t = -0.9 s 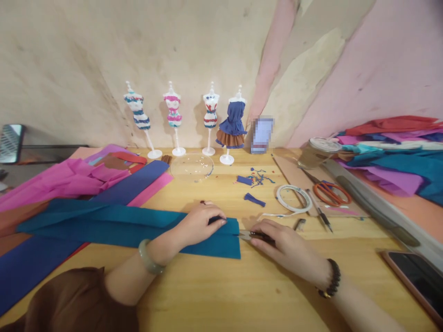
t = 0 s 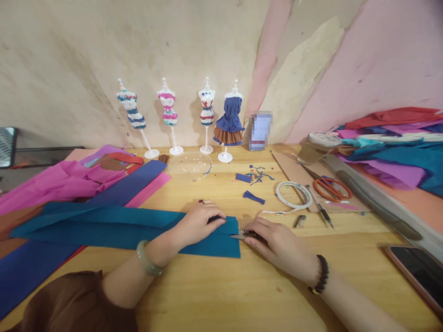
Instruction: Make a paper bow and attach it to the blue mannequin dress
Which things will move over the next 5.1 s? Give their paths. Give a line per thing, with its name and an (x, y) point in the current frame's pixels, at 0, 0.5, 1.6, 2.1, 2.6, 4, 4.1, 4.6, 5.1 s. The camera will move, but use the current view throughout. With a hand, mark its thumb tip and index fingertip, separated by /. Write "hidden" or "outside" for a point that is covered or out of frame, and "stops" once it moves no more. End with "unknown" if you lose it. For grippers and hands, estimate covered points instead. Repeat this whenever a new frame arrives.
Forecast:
black thread snips: (253, 236) (253, 235) (250, 236) (250, 236) (248, 236) (241, 237) stops
right hand: (247, 236)/(244, 236) (247, 237)/(244, 235) (245, 238)/(243, 237) (245, 238)/(242, 237) (242, 237)/(240, 237) (235, 237)/(236, 237) (235, 237)/(236, 238) (233, 238)/(236, 239) (232, 239)/(237, 241)

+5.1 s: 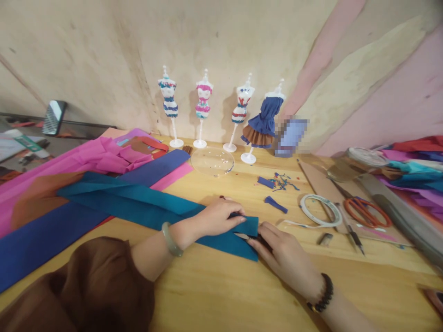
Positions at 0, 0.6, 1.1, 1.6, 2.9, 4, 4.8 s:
long teal paper strip: (158, 208) (158, 208) (158, 209) (157, 209) (157, 210) (157, 210) (149, 207)
black thread snips: (257, 240) (257, 240) (256, 240) (255, 239) (250, 238) (250, 239) (300, 263)
left hand: (245, 220)/(244, 222) (244, 219)/(244, 222) (244, 220)/(244, 222) (245, 220)/(244, 221) (246, 219)/(244, 222) (245, 220)/(244, 222) (233, 221)/(241, 207)
right hand: (250, 239)/(254, 242) (250, 238)/(254, 242) (249, 239)/(253, 242) (249, 239)/(253, 242) (246, 238)/(243, 234) (243, 238)/(243, 237) (285, 259)/(281, 260)

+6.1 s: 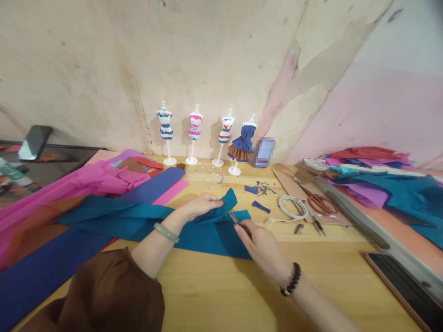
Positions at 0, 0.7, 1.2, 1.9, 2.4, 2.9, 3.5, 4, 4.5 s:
black thread snips: (241, 226) (238, 228) (234, 227) (233, 226) (233, 225) (233, 225) (236, 227) (234, 227) (231, 226)
small teal paper rectangle: (228, 200) (233, 202) (231, 203) (228, 206) (227, 209) (222, 218) (229, 208) (230, 212) (227, 213)
left hand: (228, 202)/(215, 210) (226, 217)/(224, 207) (224, 218)/(226, 205) (224, 219)/(228, 205) (224, 219)/(229, 203) (219, 220)/(229, 204) (228, 208)/(229, 211) (223, 217)/(229, 202) (223, 220)/(230, 201)
right hand: (237, 226)/(240, 235) (233, 225)/(235, 235) (231, 226)/(230, 234) (230, 225)/(229, 232) (230, 225)/(228, 232) (230, 225)/(229, 231) (233, 226)/(234, 234) (231, 226)/(231, 235) (228, 226)/(228, 232)

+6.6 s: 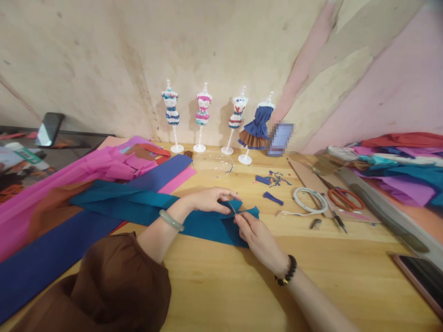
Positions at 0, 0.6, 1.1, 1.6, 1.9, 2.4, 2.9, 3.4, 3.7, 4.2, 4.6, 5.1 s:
long teal paper strip: hidden (159, 208) (161, 209) (170, 216) (179, 223) (162, 211) (143, 198) (122, 184) (116, 197) stops
black thread snips: (239, 217) (237, 213) (288, 219) (293, 222) (297, 225) stops
small teal paper rectangle: hidden (229, 205) (231, 205) (228, 204) (241, 209) (279, 254) (273, 240) (260, 241) (240, 222) (232, 211) (229, 224) (240, 208)
right hand: (235, 215)/(237, 227) (234, 214)/(235, 226) (283, 220)/(284, 224) (233, 202)/(224, 193) (247, 205)/(246, 209) (282, 246)/(278, 247) (278, 232)/(273, 235) (264, 231)/(259, 236) (247, 212)/(244, 218) (252, 212)/(246, 205) (244, 228)/(237, 230) (248, 221)/(242, 223)

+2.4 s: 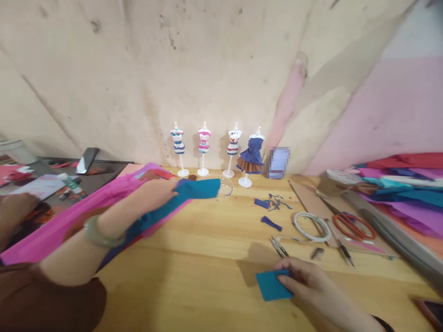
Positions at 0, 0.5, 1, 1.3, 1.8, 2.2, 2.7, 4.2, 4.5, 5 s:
long teal paper strip: (167, 232) (152, 220) (136, 208) (130, 220) stops
small teal paper rectangle: (274, 285) (268, 268) (256, 269) (236, 247) (231, 235) (227, 248) (237, 233) stops
right hand: (276, 276)/(274, 277) (271, 260)/(270, 263) (259, 258)/(257, 263) (241, 238)/(240, 244) (248, 237)/(244, 230) (240, 254)/(233, 255) (245, 246)/(240, 248) (247, 246)/(244, 251) stops

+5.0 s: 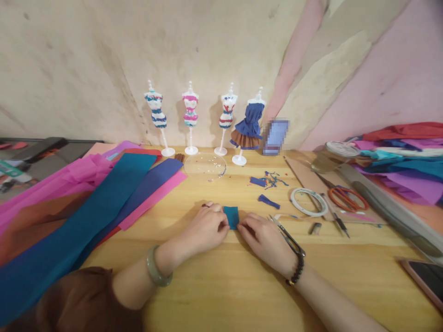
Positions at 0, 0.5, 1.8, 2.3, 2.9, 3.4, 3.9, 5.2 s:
left hand: (227, 225)/(227, 231) (227, 225)/(227, 231) (218, 213)/(225, 213) (224, 228)/(233, 226) (228, 227)/(226, 232) (226, 226)/(224, 233) (225, 227)/(225, 230) (220, 217)/(226, 218)
right hand: (241, 226)/(241, 233) (241, 226)/(242, 232) (242, 230)/(237, 232) (241, 229)/(235, 229) (242, 229)/(240, 235) (242, 227)/(243, 234) (246, 226)/(243, 228) (241, 239)/(231, 234)

